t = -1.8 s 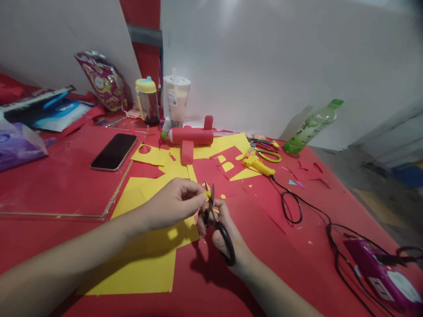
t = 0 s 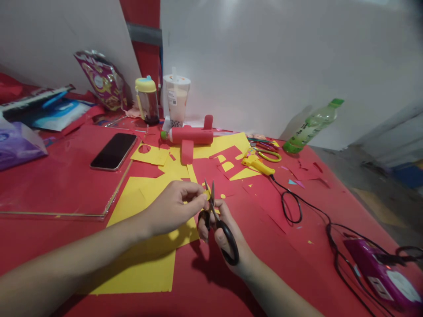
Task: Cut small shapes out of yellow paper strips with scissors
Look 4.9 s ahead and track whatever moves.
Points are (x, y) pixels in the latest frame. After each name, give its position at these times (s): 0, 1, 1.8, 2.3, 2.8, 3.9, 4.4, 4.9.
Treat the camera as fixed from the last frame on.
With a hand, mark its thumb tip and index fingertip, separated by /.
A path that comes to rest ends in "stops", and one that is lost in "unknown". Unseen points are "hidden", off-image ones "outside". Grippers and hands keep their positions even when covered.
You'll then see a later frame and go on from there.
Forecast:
black-handled scissors: (214, 217) (213, 216) (210, 217) (208, 220) (212, 214) (221, 214) (224, 211) (210, 213)
small yellow paper piece: (208, 195) (207, 194) (202, 197) (198, 198) (198, 201) (204, 219) (207, 211) (200, 188)
left hand: (209, 198)/(204, 212) (207, 198)/(203, 211) (201, 201)/(192, 212) (196, 202)/(184, 213) (196, 206)/(186, 217) (200, 220)/(190, 230) (205, 216)/(193, 224) (199, 188)/(188, 200)
right hand: (218, 231)/(213, 217) (218, 233)/(212, 216) (214, 238)/(210, 219) (209, 243)/(207, 220) (200, 230)/(212, 214) (203, 223)/(222, 206) (204, 216)/(223, 203) (209, 229)/(211, 214)

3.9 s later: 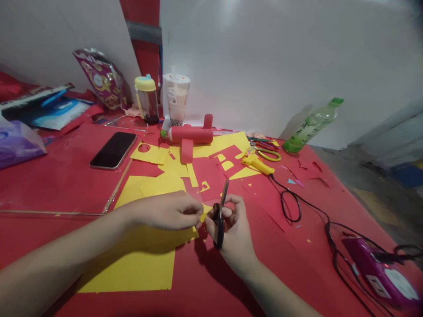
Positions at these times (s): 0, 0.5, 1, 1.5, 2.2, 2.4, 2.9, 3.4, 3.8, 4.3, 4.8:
black-handled scissors: (221, 213) (223, 210) (209, 211) (209, 213) (211, 213) (211, 213) (212, 214) (212, 214) (211, 215) stops
small yellow paper piece: (203, 217) (207, 210) (200, 187) (203, 192) (205, 192) (205, 192) (206, 193) (206, 193) stops
left hand: (200, 219)/(190, 228) (204, 215)/(192, 223) (199, 187)/(188, 199) (202, 198)/(192, 208) (203, 197)/(195, 207) (204, 197)/(195, 207) (206, 196)/(197, 207) (206, 197)/(197, 207) (206, 197)/(195, 208) (205, 198)/(192, 209) (202, 197)/(189, 209)
right hand: (203, 222)/(222, 205) (203, 215)/(222, 202) (208, 227)/(210, 213) (213, 232)/(209, 214) (217, 229)/(209, 217) (218, 228)/(210, 215) (219, 228)/(211, 216) (220, 230)/(212, 217) (220, 232)/(211, 218) (218, 234)/(211, 218) (218, 237)/(211, 220)

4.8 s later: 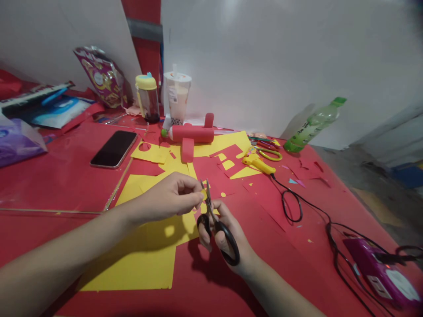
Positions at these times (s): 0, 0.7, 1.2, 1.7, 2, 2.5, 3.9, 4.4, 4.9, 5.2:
black-handled scissors: (211, 217) (209, 217) (207, 218) (214, 212) (212, 215) (221, 209) (210, 211) (211, 211) stops
small yellow paper piece: (204, 194) (201, 195) (197, 196) (197, 200) (199, 224) (203, 217) (203, 189) (206, 193) stops
left hand: (203, 196)/(190, 208) (199, 197)/(185, 205) (195, 200)/(183, 207) (192, 206)/(182, 212) (187, 230)/(181, 231) (199, 214)/(189, 226) (202, 190)/(191, 201) (205, 195)/(197, 208) (207, 194)/(199, 208) (208, 194)/(201, 209)
right hand: (219, 236)/(212, 219) (215, 238)/(212, 218) (210, 239)/(209, 219) (205, 225)/(216, 214) (195, 231)/(214, 215) (202, 219)/(223, 204) (210, 228)/(211, 217) (215, 229)/(214, 219) stops

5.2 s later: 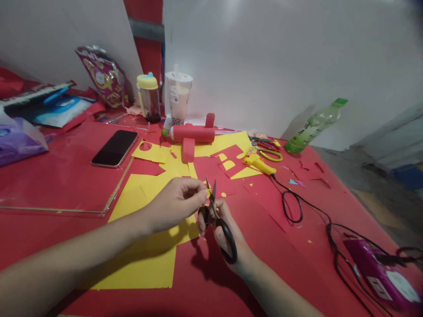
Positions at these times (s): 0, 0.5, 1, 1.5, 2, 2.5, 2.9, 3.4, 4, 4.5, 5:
small yellow paper piece: (209, 192) (209, 193) (208, 193) (208, 193) (206, 193) (204, 194) (201, 196) (201, 207) (201, 221) (206, 213) (202, 194)
left hand: (209, 194)/(202, 209) (210, 195)/(201, 208) (210, 194)/(201, 209) (208, 195)/(198, 207) (205, 194)/(194, 206) (202, 197)/(192, 207) (201, 196)/(187, 205) (197, 208)/(187, 216) (193, 223)/(188, 233) (204, 215)/(191, 225) (200, 196)/(186, 206)
right hand: (219, 229)/(215, 220) (219, 229)/(215, 220) (218, 228)/(215, 220) (218, 229)/(215, 220) (217, 231)/(214, 220) (214, 234)/(214, 221) (212, 237)/(213, 223) (205, 218)/(220, 209) (195, 232)/(215, 216) (203, 219)/(223, 209) (207, 228)/(214, 215)

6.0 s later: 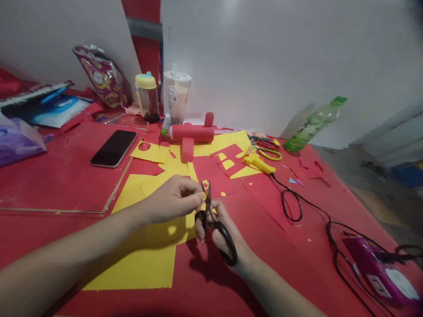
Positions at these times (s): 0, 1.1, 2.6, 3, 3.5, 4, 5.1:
black-handled scissors: (210, 214) (209, 215) (226, 205) (223, 206) (214, 210) (216, 209) (210, 217)
small yellow paper piece: (204, 195) (203, 195) (210, 208) (208, 208) (204, 213) (206, 197) (206, 195)
left hand: (203, 199)/(192, 211) (200, 198)/(189, 209) (207, 210)/(195, 225) (206, 211)/(196, 226) (200, 215)/(193, 225) (204, 194)/(198, 203) (203, 192)/(199, 205)
right hand: (215, 233)/(212, 220) (213, 230)/(212, 218) (208, 210)/(228, 204) (205, 213)/(225, 204) (201, 221)/(218, 208) (203, 215)/(218, 211) (211, 228)/(212, 224)

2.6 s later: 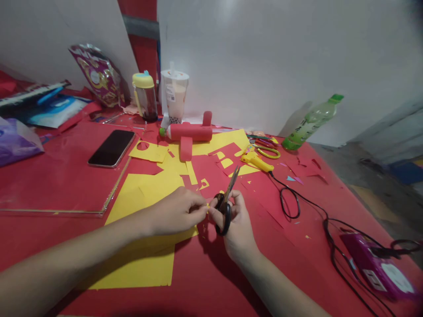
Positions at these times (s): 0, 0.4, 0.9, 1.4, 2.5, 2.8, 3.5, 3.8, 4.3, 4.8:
black-handled scissors: (224, 203) (221, 204) (213, 208) (214, 207) (208, 215) (209, 214) (209, 214) (209, 215) (208, 214) (221, 207)
small yellow paper piece: (208, 206) (207, 206) (202, 211) (204, 195) (204, 193) (205, 194) (205, 194) (204, 193) (203, 191) (203, 204)
left hand: (205, 208)/(194, 223) (204, 209)/(194, 224) (198, 213)/(191, 223) (202, 192)/(196, 202) (201, 191)/(197, 203) (203, 192)/(199, 204) (203, 193)/(199, 207) (202, 192)/(199, 205) (200, 190)/(196, 201) (200, 200)/(191, 213)
right hand: (206, 208)/(226, 202) (203, 211)/(223, 202) (200, 219)/(216, 206) (202, 213)/(216, 209) (209, 226)/(210, 222) (210, 227)/(210, 222) (209, 226)/(210, 223) (208, 225)/(210, 223) (205, 224)/(212, 220) (206, 212)/(222, 208)

